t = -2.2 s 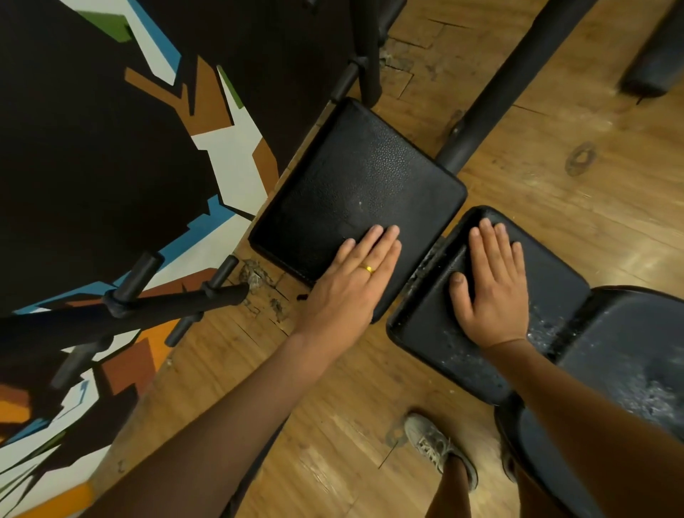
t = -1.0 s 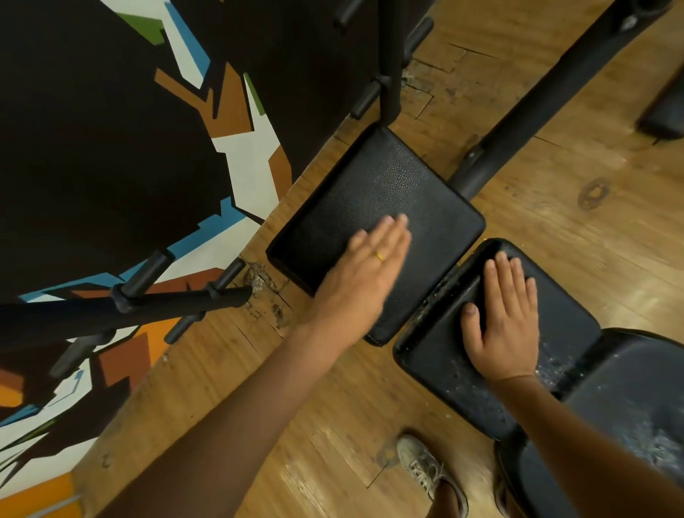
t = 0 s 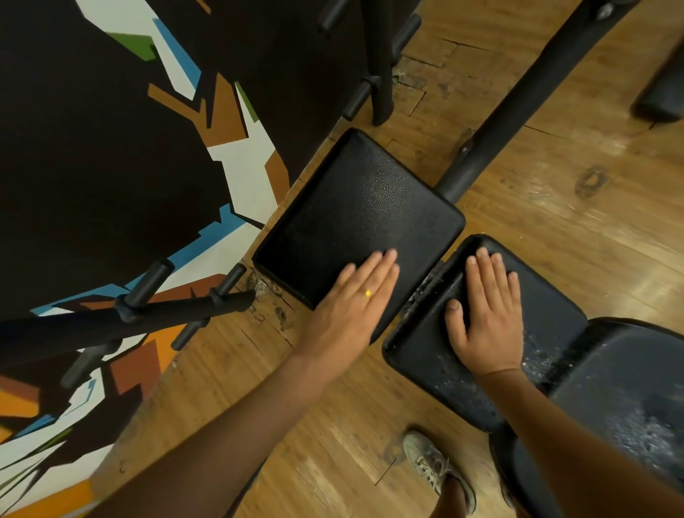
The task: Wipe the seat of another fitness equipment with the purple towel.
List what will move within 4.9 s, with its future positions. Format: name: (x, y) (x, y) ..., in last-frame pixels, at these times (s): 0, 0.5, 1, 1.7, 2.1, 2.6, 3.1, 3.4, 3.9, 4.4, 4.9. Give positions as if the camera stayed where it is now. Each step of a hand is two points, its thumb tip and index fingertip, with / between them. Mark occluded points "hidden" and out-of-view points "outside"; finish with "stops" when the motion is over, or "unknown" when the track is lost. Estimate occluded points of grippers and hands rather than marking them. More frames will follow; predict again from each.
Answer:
purple towel: hidden hidden hidden hidden hidden hidden (480, 301) (473, 297) (472, 284) (467, 257) (413, 313)
left hand: (358, 301)/(391, 256) (468, 226)/(494, 191) (394, 217)/(425, 170) (328, 243)/(351, 189) (344, 313)/(359, 259) (449, 301)/(483, 257) (475, 293)/(478, 241) (369, 240)/(376, 195) (369, 240)/(376, 193) (368, 238)/(376, 192) (370, 236)/(373, 185)
right hand: (457, 296)/(477, 256) (457, 295)/(476, 257) (456, 295)/(474, 256) (458, 295)/(477, 256) (456, 296)/(477, 256) (514, 316)/(536, 281) (490, 338)/(508, 299) (447, 310)/(503, 283) (460, 285)/(496, 267) (463, 269)/(494, 249) (403, 330)/(426, 306)

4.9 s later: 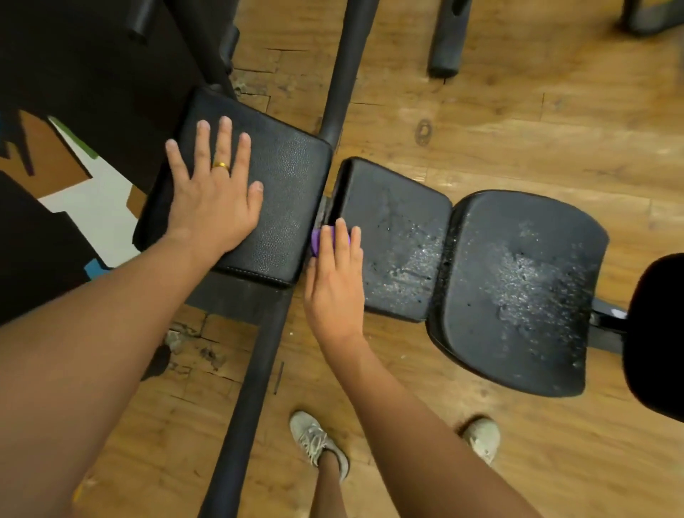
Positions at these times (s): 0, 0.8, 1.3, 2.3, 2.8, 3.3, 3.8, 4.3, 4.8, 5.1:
purple towel: (320, 241) (324, 251) (318, 264) (333, 287) (392, 300) (427, 258) (428, 255) (423, 273) (425, 256) (436, 197)
left hand: (252, 182)/(236, 133) (272, 179)/(247, 134) (277, 180)/(263, 134) (288, 190)/(270, 146) stops
right hand: (317, 260)/(329, 231) (324, 265)/(340, 236) (319, 276)/(336, 248) (321, 299)/(350, 273) (390, 315)/(409, 289) (426, 269)/(446, 250) (425, 264)/(446, 245) (423, 281)/(438, 259) (424, 269)/(442, 244) (439, 209)/(444, 193)

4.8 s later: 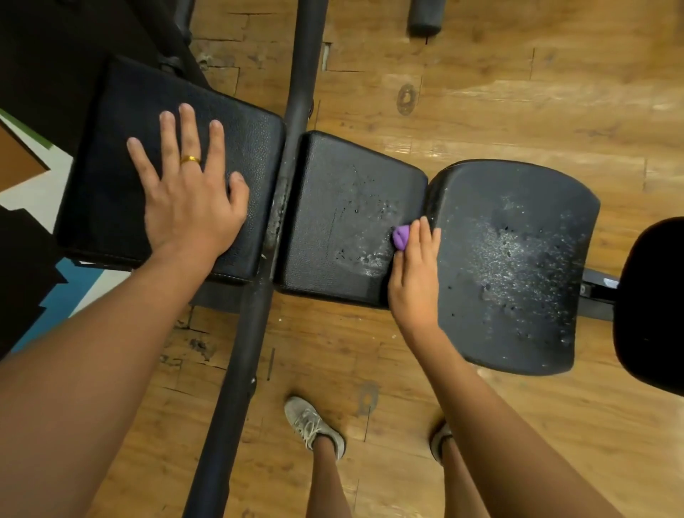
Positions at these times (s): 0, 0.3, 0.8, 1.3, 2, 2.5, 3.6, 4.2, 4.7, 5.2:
purple towel: (402, 237) (412, 170) (410, 196) (393, 181) (411, 184) (401, 238) (404, 210) (351, 292) (394, 294) (392, 283)
left hand: (233, 171)/(208, 119) (232, 171)/(208, 119) (239, 165)/(206, 116) (244, 165)/(207, 115) stops
right hand: (401, 251)/(419, 222) (415, 183)/(421, 165) (409, 209)/(413, 177) (396, 184)/(381, 156) (415, 192)/(407, 162) (402, 248)/(417, 223) (406, 219)/(416, 202) (350, 305)/(362, 275) (395, 305)/(412, 283) (393, 294)/(408, 272)

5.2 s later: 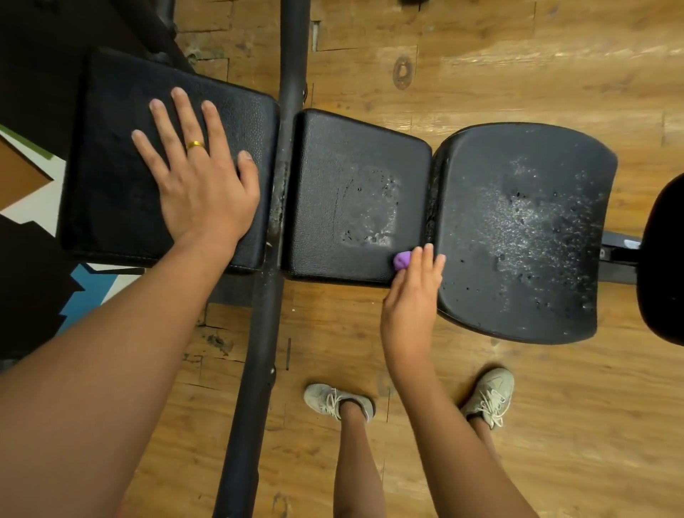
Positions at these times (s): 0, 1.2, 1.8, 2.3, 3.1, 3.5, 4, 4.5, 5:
purple towel: (403, 261) (303, 208) (301, 232) (329, 251) (396, 244) (403, 174) (402, 183) (390, 253) (405, 174)
right hand: (404, 272)/(418, 249) (310, 219)/(322, 187) (308, 246)/(319, 210) (338, 265)/(347, 231) (399, 254)/(417, 224) (408, 190)/(420, 148) (404, 190)/(416, 169) (391, 260)/(401, 233) (408, 178)/(391, 149)

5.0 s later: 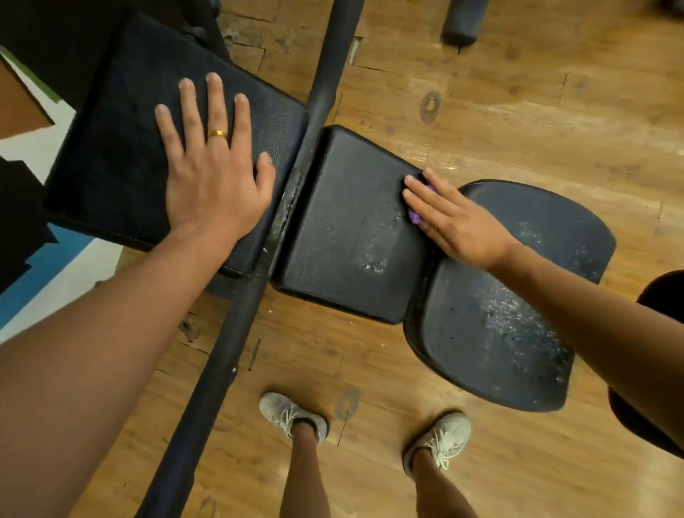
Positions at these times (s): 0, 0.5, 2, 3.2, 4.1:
purple towel: (417, 213) (415, 193) (416, 213) (307, 258) (352, 172)
right hand: (418, 217)/(408, 185) (417, 202)/(399, 173) (416, 221)/(429, 196) (305, 270)/(327, 238) (353, 183)/(376, 160)

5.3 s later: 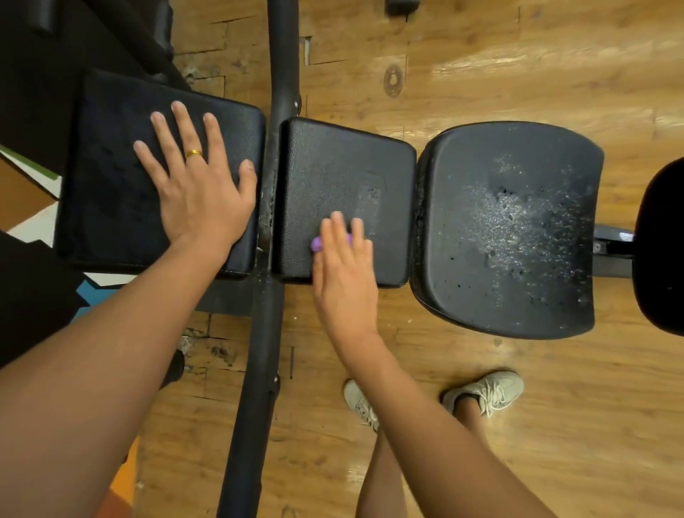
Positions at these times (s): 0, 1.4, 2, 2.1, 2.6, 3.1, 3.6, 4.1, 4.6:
purple towel: (321, 244) (383, 201) (383, 231) (347, 230) (337, 231) (325, 165) (322, 159) (294, 249) (368, 224)
right hand: (327, 252)/(335, 224) (382, 205)/(392, 185) (379, 235)/(394, 217) (343, 236)/(359, 213) (333, 238)/(348, 212) (323, 176)/(340, 150) (322, 168)/(338, 143) (294, 259)/(307, 226) (368, 229)/(385, 208)

